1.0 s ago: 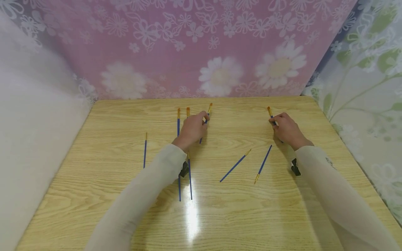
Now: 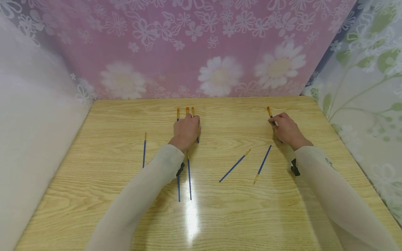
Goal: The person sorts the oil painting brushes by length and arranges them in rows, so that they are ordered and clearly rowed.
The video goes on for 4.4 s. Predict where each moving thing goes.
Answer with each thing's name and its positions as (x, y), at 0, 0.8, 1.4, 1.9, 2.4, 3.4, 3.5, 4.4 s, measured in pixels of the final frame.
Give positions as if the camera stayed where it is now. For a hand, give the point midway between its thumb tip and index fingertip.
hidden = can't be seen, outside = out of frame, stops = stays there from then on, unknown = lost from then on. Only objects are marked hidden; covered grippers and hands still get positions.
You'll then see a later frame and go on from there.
thin blue paintbrush: (236, 165) (236, 165) (236, 165) (235, 165) (237, 163) (230, 151) (228, 151) (202, 171)
left hand: (203, 125) (204, 124) (227, 142) (243, 160) (243, 162) (236, 151) (233, 151) (209, 163)

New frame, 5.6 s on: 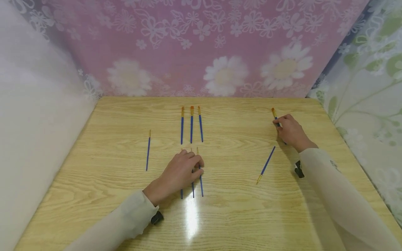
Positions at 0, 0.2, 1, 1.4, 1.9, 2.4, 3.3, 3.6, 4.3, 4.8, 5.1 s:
thin blue paintbrush: (148, 150) (148, 150) (149, 150) (148, 149) (149, 147) (153, 148) (189, 166) (201, 166) (207, 169) stops
left hand: (206, 169) (205, 166) (156, 144) (155, 145) (155, 147) (160, 147) (196, 156) (207, 160) (214, 166) (202, 161) (190, 164)

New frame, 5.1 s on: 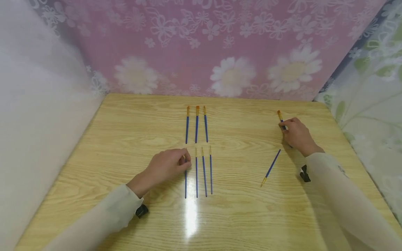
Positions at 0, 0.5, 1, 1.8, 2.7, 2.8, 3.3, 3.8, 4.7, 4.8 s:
blue paintbrush with wide tip: (285, 129) (283, 127) (279, 127) (264, 122) (232, 120) (229, 121) (219, 122) (214, 124) stops
right hand: (285, 128) (284, 125) (282, 127) (266, 121) (234, 118) (230, 119) (221, 120) (216, 121) (218, 120) (224, 120)

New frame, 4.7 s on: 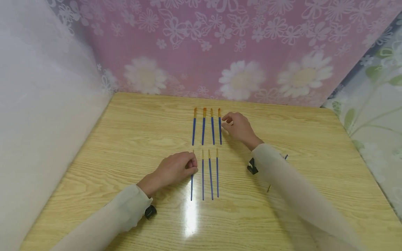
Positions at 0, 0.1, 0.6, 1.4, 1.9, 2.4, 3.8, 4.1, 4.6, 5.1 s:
thin blue paintbrush: (278, 174) (278, 174) (278, 174) (279, 173) (278, 173) (275, 170) (232, 173) (227, 172) stops
right hand: (226, 123) (232, 123) (257, 141) (280, 169) (281, 172) (280, 169) (232, 172) (228, 172) (227, 174) (230, 169)

